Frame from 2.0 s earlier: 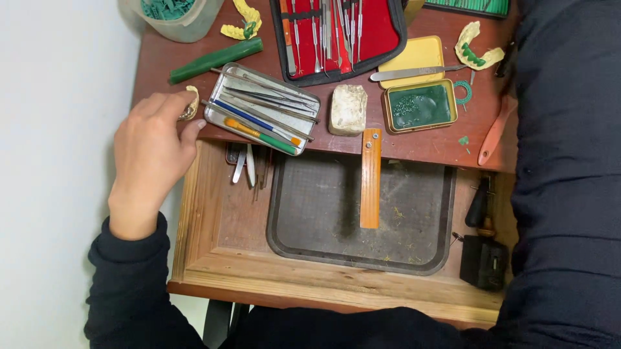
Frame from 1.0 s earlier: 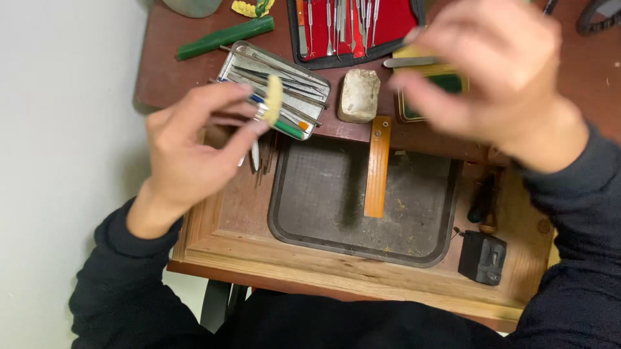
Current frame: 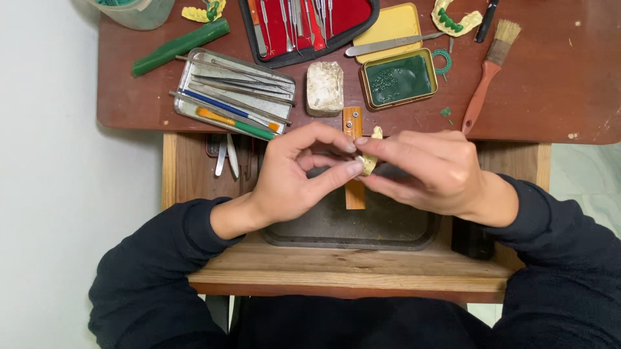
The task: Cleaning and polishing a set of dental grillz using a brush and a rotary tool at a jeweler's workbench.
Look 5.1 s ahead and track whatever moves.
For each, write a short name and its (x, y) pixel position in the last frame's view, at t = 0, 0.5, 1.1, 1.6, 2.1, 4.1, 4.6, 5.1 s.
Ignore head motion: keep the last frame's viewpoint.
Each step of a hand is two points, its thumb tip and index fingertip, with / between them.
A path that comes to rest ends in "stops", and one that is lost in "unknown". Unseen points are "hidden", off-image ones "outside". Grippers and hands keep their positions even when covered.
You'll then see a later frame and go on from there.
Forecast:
silver dental grillz: (358, 160) (358, 168) (360, 175) (350, 193) (345, 194) (335, 164) (318, 159) (324, 180)
yellow plaster dental cast: (370, 160) (372, 166) (376, 175) (440, 143) (482, 102) (519, 77) stops
black rotary tool handpiece: hidden hidden hidden hidden hidden hidden outside (530, 180)
left hand: (350, 171)/(349, 149) (361, 169)/(355, 151) (368, 185)/(366, 156) (340, 209)/(339, 174) (335, 210)/(331, 176) (332, 174)/(336, 144) (323, 176)/(315, 139) (328, 189)/(318, 165)
right hand: (364, 169)/(364, 142) (370, 170)/(365, 154) (368, 183)/(374, 165) (418, 169)/(448, 116) (457, 128)/(491, 67) unknown

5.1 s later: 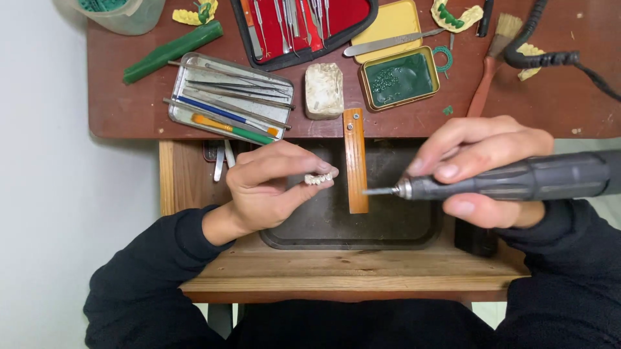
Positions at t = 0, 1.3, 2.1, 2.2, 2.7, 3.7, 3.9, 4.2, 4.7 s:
silver dental grillz: (318, 178) (320, 197) (324, 198) (323, 200) (322, 202) stops
black rotary tool handpiece: (524, 179) (458, 200) (457, 205) (458, 208) (461, 208) (458, 218) (457, 216) (456, 213) (460, 196)
left hand: (323, 187)/(311, 165) (321, 189)/(319, 191) (324, 190)/(321, 191) (324, 191)/(321, 192) (322, 192)/(321, 193) (324, 195)/(320, 197) stops
right hand: (456, 208)/(444, 178) (369, 206)/(385, 185) (357, 203)/(374, 191) (360, 205)/(378, 193) (368, 206)/(387, 193) (362, 210)/(383, 200) (362, 210)/(383, 199) (360, 211)/(379, 199) (374, 206)/(390, 187)

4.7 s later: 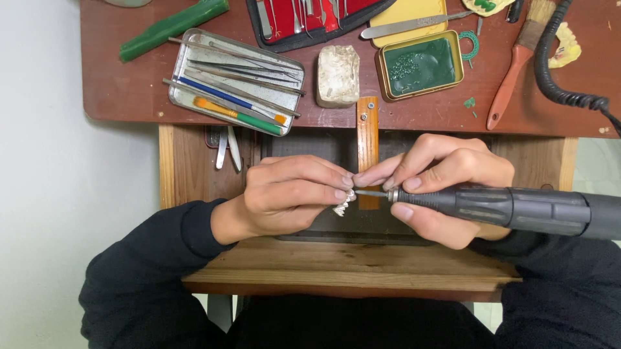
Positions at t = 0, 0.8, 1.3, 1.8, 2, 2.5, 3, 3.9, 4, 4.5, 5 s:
silver dental grillz: (344, 204) (347, 207) (347, 208) (343, 208) (344, 207) (334, 209) (342, 179) (350, 185) stops
black rotary tool handpiece: (509, 208) (505, 221) (502, 226) (498, 231) (498, 231) (518, 212) (524, 208) (494, 228) (491, 228) stops
left hand: (342, 195)/(343, 196) (342, 194)/(345, 198) (342, 196)/(343, 200) (339, 195)/(341, 199) (339, 194)/(341, 199) (338, 194)/(342, 195) (330, 179)/(349, 166) (341, 192)/(337, 172) (343, 193)/(339, 174) stops
right hand: (400, 208)/(424, 191) (395, 209)/(419, 199) (387, 213)/(412, 204) (384, 216)/(407, 206) (384, 215)/(407, 206) (412, 207)/(437, 191) (415, 193)/(444, 174) (383, 206)/(405, 195) (380, 204)/(402, 195) stops

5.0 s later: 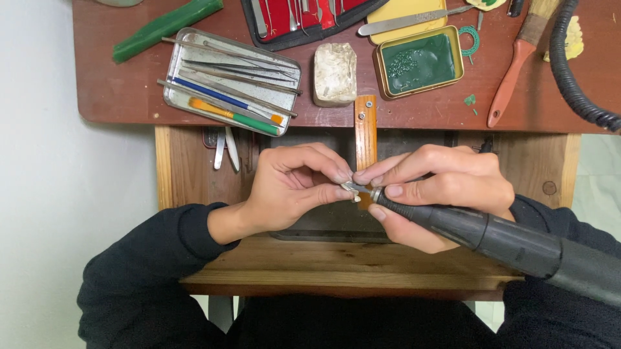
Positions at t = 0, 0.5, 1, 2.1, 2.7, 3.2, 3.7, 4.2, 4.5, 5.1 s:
silver dental grillz: (352, 191) (353, 191) (353, 193) (341, 202) (344, 204) stops
black rotary tool handpiece: (489, 236) (491, 236) (497, 233) (509, 199) (499, 207) (505, 206) (511, 196) (505, 206) (502, 209) (499, 211)
right hand: (377, 207)/(397, 201) (379, 207)/(399, 200) (383, 208)/(402, 200) (396, 205)/(420, 181) (388, 206)/(409, 191) (392, 204)/(414, 189) (401, 202)/(424, 182) (396, 209)/(417, 190) (394, 209)/(419, 194) (387, 207)/(411, 197)

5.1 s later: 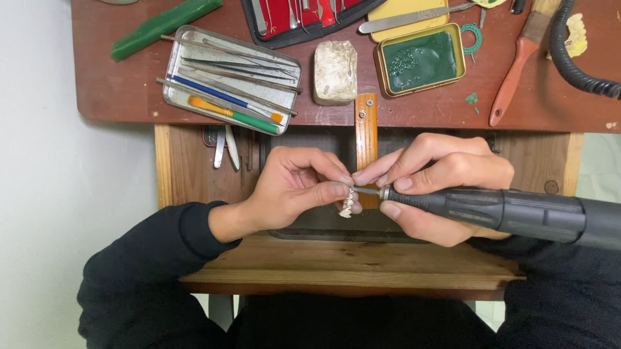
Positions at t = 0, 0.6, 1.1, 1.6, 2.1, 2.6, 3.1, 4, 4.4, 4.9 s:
silver dental grillz: (347, 204) (349, 206) (349, 206) (351, 203) (353, 193) (354, 203) (355, 203) (351, 200) (344, 190) (335, 177)
black rotary tool handpiece: (504, 211) (502, 219) (500, 218) (517, 203) (521, 213) (506, 226) (495, 237) (512, 219) stops
left hand: (340, 195)/(340, 184) (341, 196)/(340, 186) (342, 197)/(342, 189) (339, 200)/(340, 183) (338, 194)/(342, 176) (338, 202)/(341, 184) (341, 203)/(339, 192) (339, 201)/(343, 175) stops
right hand: (389, 206)/(414, 196) (385, 206)/(411, 200) (384, 209)/(408, 202) (404, 209)/(422, 190) (409, 205)/(435, 189) (388, 212)/(412, 201) (380, 217)/(401, 208) (400, 211)/(426, 195) (400, 216)/(424, 201) (398, 210)/(423, 194)

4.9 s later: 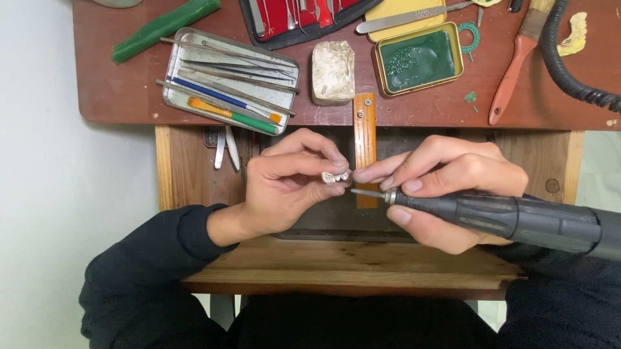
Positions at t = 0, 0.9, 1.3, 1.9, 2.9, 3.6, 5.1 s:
silver dental grillz: (335, 177) (339, 187) stops
black rotary tool handpiece: (510, 219) (501, 221) (495, 216) (495, 214) (509, 200) (500, 215) (494, 228)
left hand: (340, 190)/(341, 171) (342, 191)/(336, 181) (345, 193)/(337, 184) stops
right hand: (397, 210)/(422, 194) (387, 202)/(415, 192) (379, 199)/(404, 188) (383, 199)/(406, 188) (394, 201)/(413, 184) (383, 201)/(409, 190) (385, 202)/(407, 197)

